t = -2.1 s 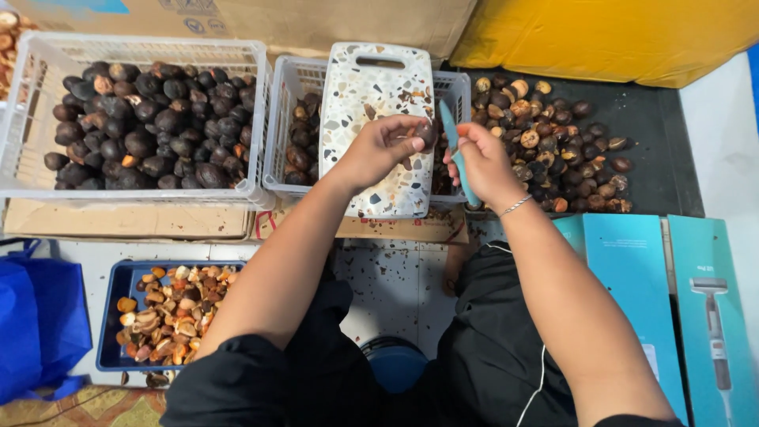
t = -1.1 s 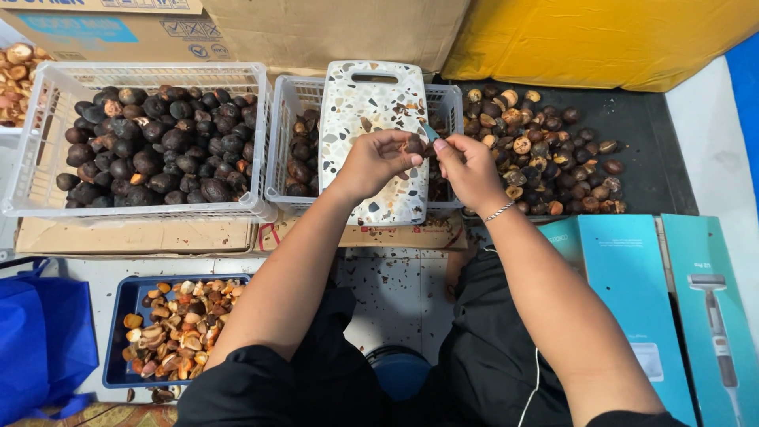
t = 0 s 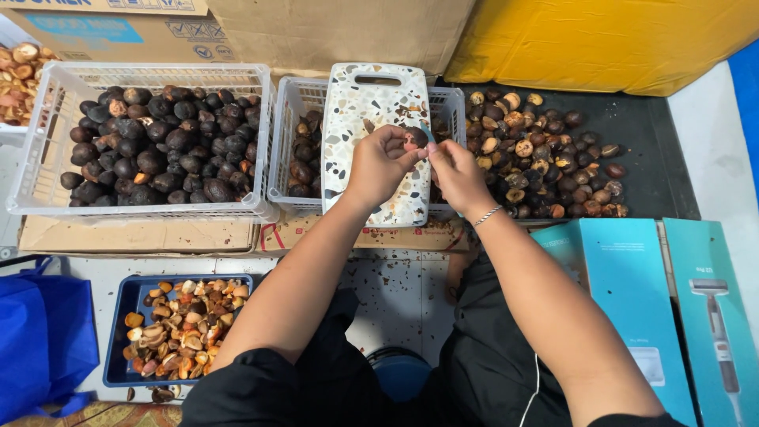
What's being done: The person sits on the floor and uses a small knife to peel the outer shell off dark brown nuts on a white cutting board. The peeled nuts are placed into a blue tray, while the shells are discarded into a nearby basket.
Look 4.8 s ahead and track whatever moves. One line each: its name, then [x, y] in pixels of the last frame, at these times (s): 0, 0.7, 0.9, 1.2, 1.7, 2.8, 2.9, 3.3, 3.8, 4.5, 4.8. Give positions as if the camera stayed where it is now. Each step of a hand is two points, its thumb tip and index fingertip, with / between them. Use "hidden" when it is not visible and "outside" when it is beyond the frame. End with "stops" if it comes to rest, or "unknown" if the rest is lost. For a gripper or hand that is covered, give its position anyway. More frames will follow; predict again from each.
small teal knife: [431, 138] [429, 139] [429, 139] [429, 139] [429, 144] [430, 140] [429, 139] [436, 139] [468, 148] [434, 159] [427, 172]
brown nut: [415, 139] [414, 142] [414, 143] [414, 143] [414, 147] [419, 148] [418, 147] [413, 144] [406, 141] [524, 200] [473, 132]
left hand: [422, 152]/[412, 138] [425, 158]/[407, 149] [426, 158]/[406, 150] [426, 158]/[407, 150] [428, 163]/[407, 150] [425, 167]/[421, 136] [424, 165]/[419, 134] [420, 158]/[409, 132] [411, 153]/[408, 128] [523, 205]/[538, 180] [481, 146]/[482, 118]
right hand: [435, 145]/[431, 165] [435, 143]/[429, 166] [437, 143]/[430, 166] [436, 146]/[430, 166] [435, 145]/[432, 170] [434, 143]/[441, 178] [433, 144]/[440, 178] [438, 141]/[446, 178] [460, 174]/[473, 146] [431, 179]/[439, 145] [440, 176]/[443, 149]

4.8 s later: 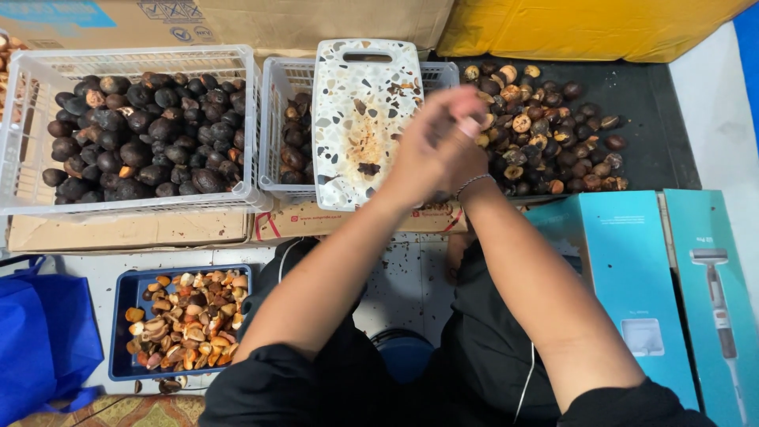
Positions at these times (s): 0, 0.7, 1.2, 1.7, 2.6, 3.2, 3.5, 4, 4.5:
small teal knife: [422, 153] [406, 189] [446, 139] [435, 149] [415, 134] [414, 132] [414, 129] [416, 122] [414, 122]
brown nut: [467, 108] [327, 108] [344, 130] [376, 135] [402, 120] [404, 114] [406, 112] [412, 109] [409, 115]
left hand: [477, 123]/[477, 92] [341, 108]/[318, 100] [357, 145]/[348, 122] [391, 152]/[378, 127] [406, 127]/[400, 103] [404, 122]/[400, 99] [404, 124]/[399, 100] [408, 123]/[403, 99] [407, 127]/[402, 109]
right hand: [435, 156]/[437, 128] [407, 201]/[401, 186] [450, 152]/[452, 145] [425, 144]/[426, 156] [416, 138]/[413, 100] [419, 137]/[410, 93] [419, 139]/[412, 96] [424, 138]/[416, 95] [418, 134]/[411, 98]

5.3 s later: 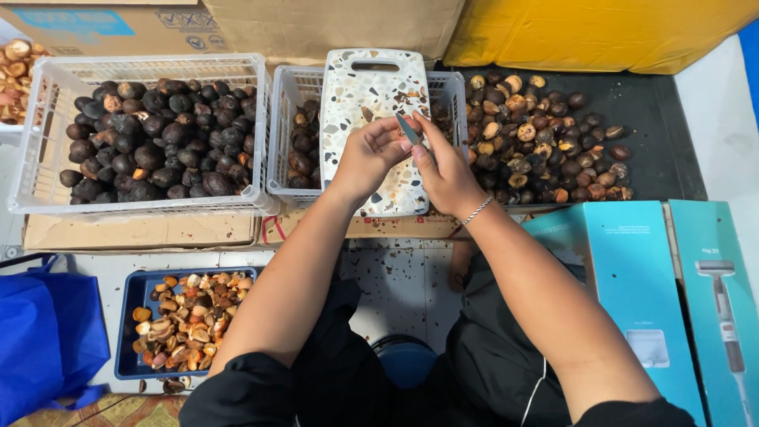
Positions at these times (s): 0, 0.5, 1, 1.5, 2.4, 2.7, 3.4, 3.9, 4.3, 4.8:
small teal knife: [412, 134] [422, 127] [422, 127] [432, 122] [432, 117] [448, 113] [422, 135] [422, 130] [421, 129] [421, 136]
left hand: [411, 140]/[409, 118] [419, 140]/[414, 113] [417, 136]/[415, 107] [424, 142]/[423, 111] [422, 140]/[421, 108] [414, 131]/[409, 101] [415, 134]/[414, 110] [419, 138]/[419, 121] [421, 137]/[422, 114] [421, 142]/[424, 116]
right hand: [416, 143]/[410, 111] [427, 140]/[415, 116] [426, 137]/[414, 107] [437, 136]/[419, 132] [437, 131]/[422, 134] [454, 127]/[438, 106] [430, 148]/[419, 108] [430, 145]/[414, 126] [428, 139]/[414, 113] [428, 140]/[414, 117]

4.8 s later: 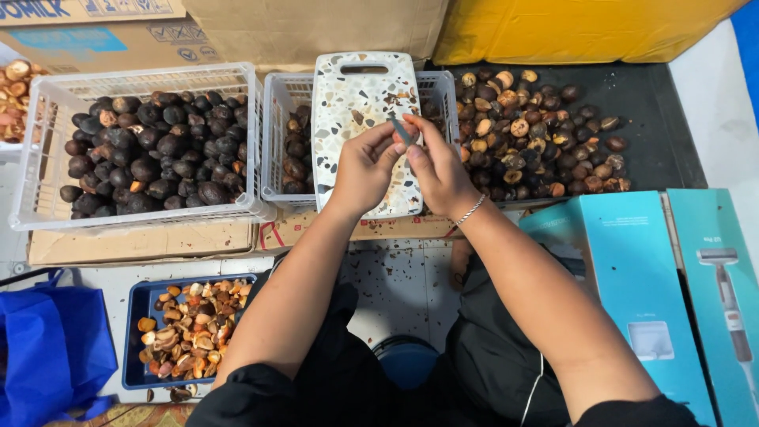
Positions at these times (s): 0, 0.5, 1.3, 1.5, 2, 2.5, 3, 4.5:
small teal knife: [404, 135] [404, 131] [416, 116] [406, 127] [410, 118] [399, 131] [397, 133] [439, 156]
brown nut: [403, 133] [402, 132] [403, 132] [396, 127] [399, 129] [394, 126] [395, 126] [368, 162]
left hand: [406, 141]/[408, 115] [406, 139]/[409, 113] [405, 136]/[407, 114] [402, 131]/[400, 112] [404, 132]/[402, 113] [384, 126]/[392, 109] [396, 136]/[397, 111] [368, 173]/[365, 158]
right hand: [411, 138]/[397, 116] [412, 138]/[398, 111] [427, 131]/[401, 129] [422, 135]/[398, 118] [418, 134]/[402, 116] [410, 149]/[402, 112] [410, 149]/[404, 106] [438, 162]/[446, 156]

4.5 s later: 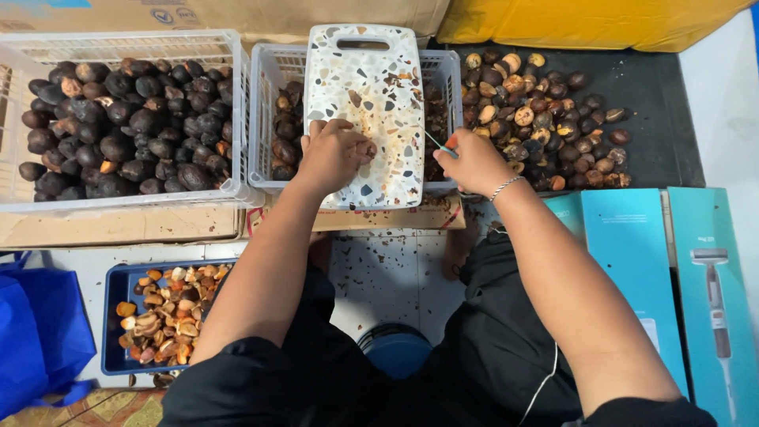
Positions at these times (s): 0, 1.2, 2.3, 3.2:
small teal knife: [442, 147] [391, 168] stops
right hand: [441, 154]/[449, 147] [405, 184]/[407, 180] stops

